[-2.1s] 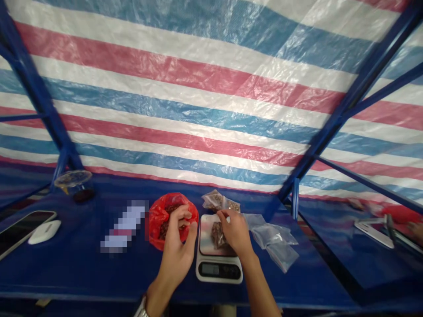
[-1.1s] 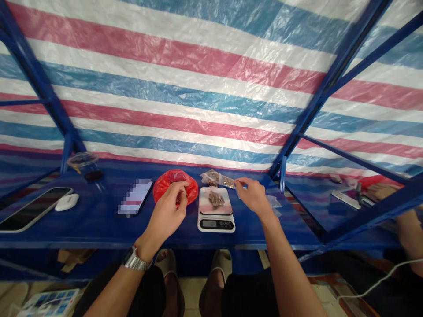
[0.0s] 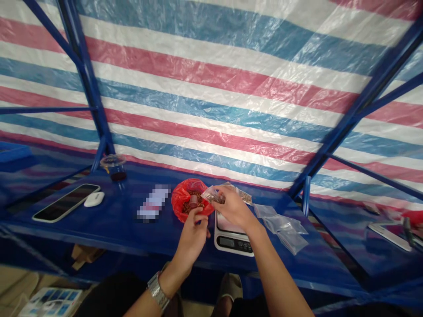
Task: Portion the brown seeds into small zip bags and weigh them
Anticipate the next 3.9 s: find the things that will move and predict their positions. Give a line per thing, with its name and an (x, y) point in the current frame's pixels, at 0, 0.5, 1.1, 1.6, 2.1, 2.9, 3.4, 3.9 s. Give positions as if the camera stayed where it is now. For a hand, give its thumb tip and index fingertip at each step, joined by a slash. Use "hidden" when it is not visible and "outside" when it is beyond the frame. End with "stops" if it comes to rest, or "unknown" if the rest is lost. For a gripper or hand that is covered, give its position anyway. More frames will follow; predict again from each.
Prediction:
small clear zip bag of brown seeds: (213, 195) (195, 200) (197, 200) (203, 197) (239, 217) (241, 213) (237, 214) (227, 201)
left hand: (209, 218)/(206, 210) (209, 215)/(205, 203) (208, 214)/(199, 199) (207, 204)/(200, 189) (217, 207)/(219, 199) (220, 204)/(220, 200) (223, 205)/(221, 200) (225, 197)/(226, 196)
right hand: (214, 201)/(211, 189) (205, 204)/(194, 193) (200, 205)/(192, 196) (212, 189)/(210, 189) (240, 199)/(237, 197) (252, 196)/(249, 202) (235, 209)/(238, 204) (234, 197)/(231, 193)

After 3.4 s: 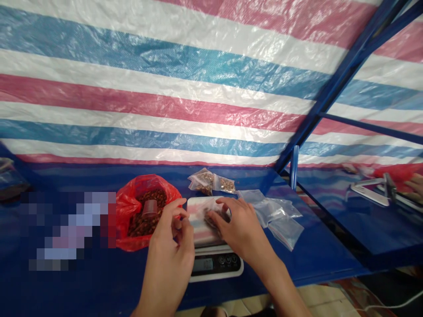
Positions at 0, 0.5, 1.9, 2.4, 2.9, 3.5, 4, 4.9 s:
small clear zip bag of brown seeds: (214, 217) (192, 210) (174, 221) (172, 226) (223, 182) (225, 177) stops
small clear zip bag: (251, 197) (251, 197) (251, 197) (251, 197) (251, 197) (251, 197) (246, 198) (153, 215)
left hand: (187, 216)/(186, 205) (187, 205)/(193, 199) (171, 211)/(176, 210) (165, 211)/(169, 213) (127, 203)/(148, 200) (132, 204)/(147, 206) (176, 213)/(190, 215) (157, 223)/(160, 199)
right hand: (211, 212)/(215, 202) (202, 203)/(199, 194) (172, 211)/(171, 213) (168, 211)/(169, 215) (227, 175)/(223, 175) (237, 178)/(232, 176) (239, 206)/(233, 189) (154, 217)/(155, 192)

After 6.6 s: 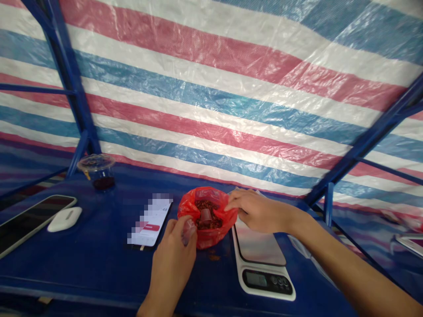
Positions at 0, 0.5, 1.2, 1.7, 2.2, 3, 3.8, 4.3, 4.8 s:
small clear zip bag: (189, 230) (187, 215) (198, 218) (191, 213) (189, 214) (185, 215) (215, 216) (212, 217) (210, 218)
red plastic bag of seeds: (207, 217) (211, 218) (219, 221) (218, 219) (214, 220) (208, 222) stops
small clear scoop cup: (206, 215) (217, 203) (220, 209) (220, 209) (212, 214) (213, 215) (228, 209) (220, 213) (218, 214)
left hand: (190, 228)/(192, 220) (191, 212)/(187, 202) (201, 216)/(197, 206) (200, 209)/(195, 201) unknown
right hand: (234, 210)/(222, 215) (219, 212)/(214, 201) (226, 209)/(219, 207) (226, 208)/(219, 201) (210, 222)/(212, 214) (216, 220)/(216, 218) (231, 211)/(229, 210) (223, 217)/(216, 208) (224, 218)/(211, 211)

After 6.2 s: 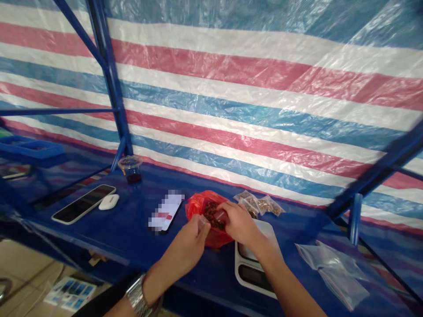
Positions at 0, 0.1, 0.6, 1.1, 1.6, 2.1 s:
small clear zip bag: (201, 225) (202, 224) (200, 210) (197, 204) (201, 203) (210, 206)
red plastic bag of seeds: (210, 217) (210, 217) (217, 211) (218, 209) stops
small clear scoop cup: (221, 216) (223, 217) (222, 215) (215, 211) (219, 203) (214, 204)
left hand: (208, 219)/(208, 226) (208, 220)/(208, 226) (207, 215)/(205, 206) (203, 214)/(205, 203) (206, 209)/(208, 202) (212, 212)/(215, 202)
right hand: (231, 221)/(217, 212) (232, 223)/(217, 213) (228, 219)/(221, 216) (220, 216)/(211, 210) (223, 211)/(216, 201) (224, 208)/(205, 199)

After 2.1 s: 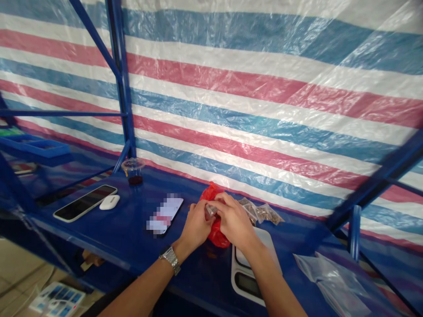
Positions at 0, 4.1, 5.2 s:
small clear zip bag: (209, 211) (198, 207) (204, 209)
left hand: (210, 217)/(213, 207) (200, 215)/(202, 210) (210, 213)/(209, 212)
right hand: (222, 213)/(204, 204) (228, 227)/(214, 219) (219, 214)/(214, 204)

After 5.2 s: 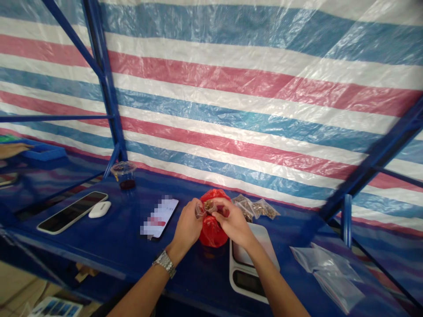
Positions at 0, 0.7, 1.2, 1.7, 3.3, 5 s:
small clear zip bag: (200, 210) (202, 210) (201, 209) (196, 211) hidden (193, 197)
small clear scoop cup: (210, 206) (206, 208) (206, 209) (207, 210) (216, 219) (217, 207)
right hand: (214, 214)/(209, 203) (218, 212)/(201, 201) (213, 211)/(199, 202) (210, 216)/(202, 204) (220, 231)/(209, 216) (212, 206)/(209, 198)

